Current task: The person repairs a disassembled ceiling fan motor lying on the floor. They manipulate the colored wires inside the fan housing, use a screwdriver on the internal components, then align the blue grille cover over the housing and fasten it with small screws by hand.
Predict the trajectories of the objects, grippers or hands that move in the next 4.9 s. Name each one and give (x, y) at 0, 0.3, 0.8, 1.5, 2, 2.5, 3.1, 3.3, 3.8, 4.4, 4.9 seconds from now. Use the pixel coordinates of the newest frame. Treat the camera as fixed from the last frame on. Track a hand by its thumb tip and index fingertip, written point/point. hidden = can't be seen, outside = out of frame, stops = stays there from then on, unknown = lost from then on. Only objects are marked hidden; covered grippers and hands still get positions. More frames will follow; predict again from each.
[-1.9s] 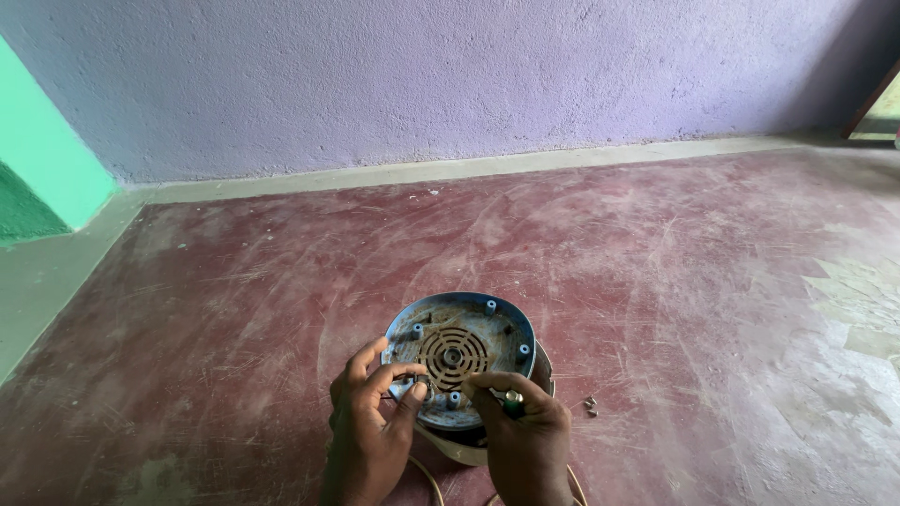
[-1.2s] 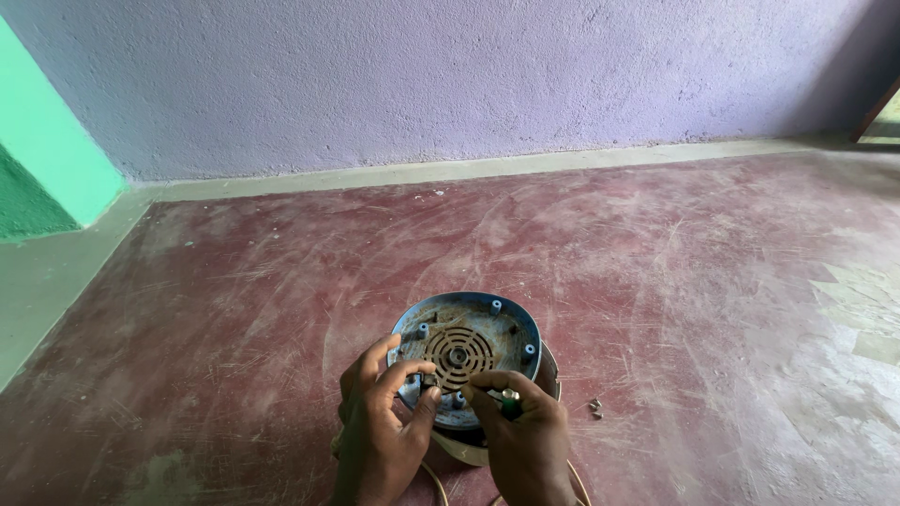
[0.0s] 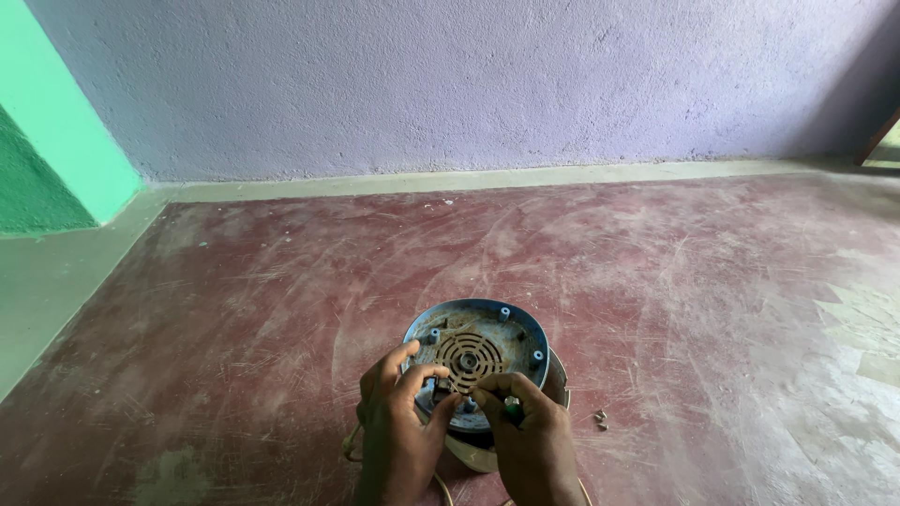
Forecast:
green-handled screwdriver: (512, 408) (516, 407) (515, 410) (505, 414) (509, 406) (503, 406) (539, 388) (543, 392) (548, 397) (543, 405) (553, 397)
left hand: (463, 403)/(444, 368) (467, 399)/(444, 368) (470, 394)/(443, 367) (464, 405)/(447, 371) (463, 405)/(450, 370) (461, 403)/(449, 371) (450, 398)/(436, 354) (472, 401)/(463, 372) (479, 404)/(469, 402) (480, 404)/(469, 407) (475, 406)/(465, 388)
right hand: (479, 395)/(482, 384) (482, 395)/(485, 388) (483, 398)/(489, 387) (474, 400)/(473, 381) (480, 392)/(481, 371) (470, 393)/(473, 377) (497, 380)/(497, 380) (503, 392)/(497, 388) (505, 399)/(503, 395) (499, 411)/(496, 400) (510, 402)/(510, 392)

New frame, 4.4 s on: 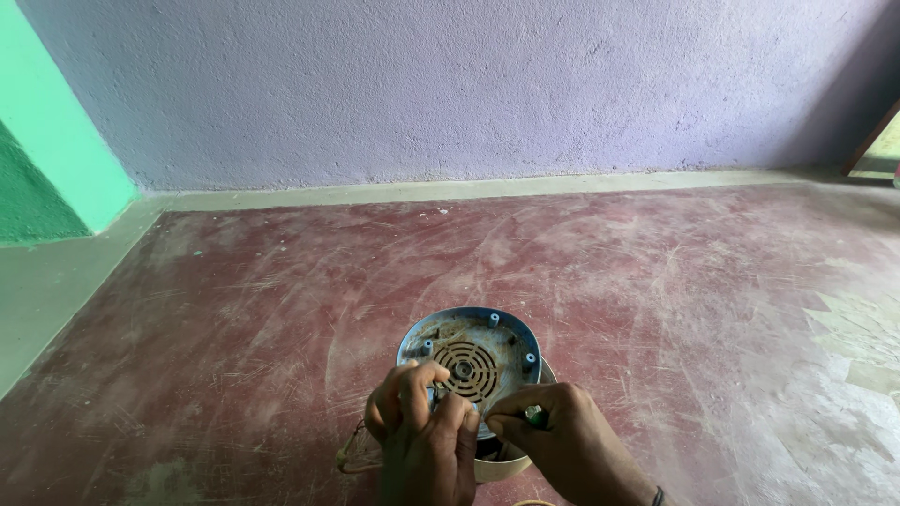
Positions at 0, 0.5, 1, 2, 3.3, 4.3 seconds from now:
green-handled screwdriver: (536, 415) (546, 406) (541, 413) (531, 430) (528, 424) (514, 435)
left hand: (473, 414)/(463, 417) (468, 416)/(458, 398) (483, 424)/(477, 415) (480, 420)/(468, 432) (482, 424)/(476, 414) (442, 397)/(433, 431)
right hand: (492, 421)/(490, 410) (504, 412)/(503, 401) (496, 418)/(493, 409) (505, 430)/(497, 417) (497, 421)/(491, 408) (478, 432)/(473, 413)

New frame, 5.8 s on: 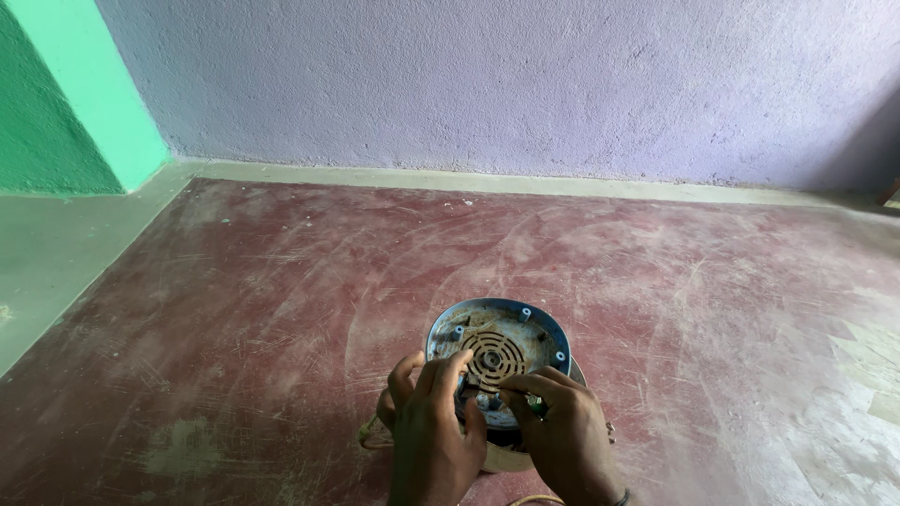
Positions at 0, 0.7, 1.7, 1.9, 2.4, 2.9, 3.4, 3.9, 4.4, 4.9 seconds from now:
blue grille cover: (498, 363) (494, 364) (479, 363) (476, 363) (465, 362) (464, 363) (465, 363) (464, 363) (467, 362) (473, 361)
green-handled screwdriver: (537, 406) (528, 409) (500, 407) (494, 408) (482, 405) stops
small black switch with wires: (468, 385) (461, 385) (447, 381) (440, 380) (429, 380) (428, 381) (430, 381) (429, 381) (432, 381) (443, 383)
left hand: (473, 409)/(465, 347) (463, 398)/(455, 346) (445, 400)/(437, 352) (438, 396)/(432, 355) (426, 395)/(420, 356) (424, 396)/(418, 357) (426, 394)/(419, 358) (428, 394)/(420, 358) (428, 396)/(424, 360) (439, 397)/(430, 363)
right hand: (507, 396)/(504, 379) (499, 401)/(495, 381) (484, 402)/(479, 390) (480, 401)/(474, 385) (475, 400)/(464, 383) (478, 408)/(461, 387) (482, 408)/(461, 388) (478, 404)/(461, 384) (475, 399)/(466, 377) (474, 401)/(467, 386)

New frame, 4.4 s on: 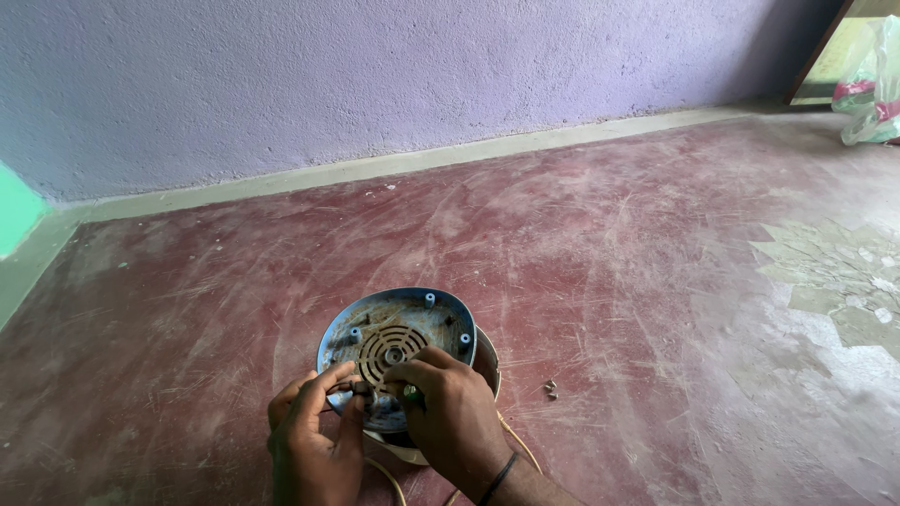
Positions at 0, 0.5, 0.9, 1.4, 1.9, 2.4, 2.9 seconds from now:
green-handled screwdriver: (413, 396) (415, 401) (421, 400) (423, 403) (427, 390) (432, 387) (437, 384)
small black switch with wires: (360, 388) (371, 388) (378, 386) (382, 385) (384, 385) stops
left hand: (361, 403)/(349, 368) (371, 402)/(355, 369) (378, 399)/(360, 362) (386, 401)/(365, 362) (389, 403)/(374, 363) (391, 401)/(381, 365) (395, 402)/(385, 369)

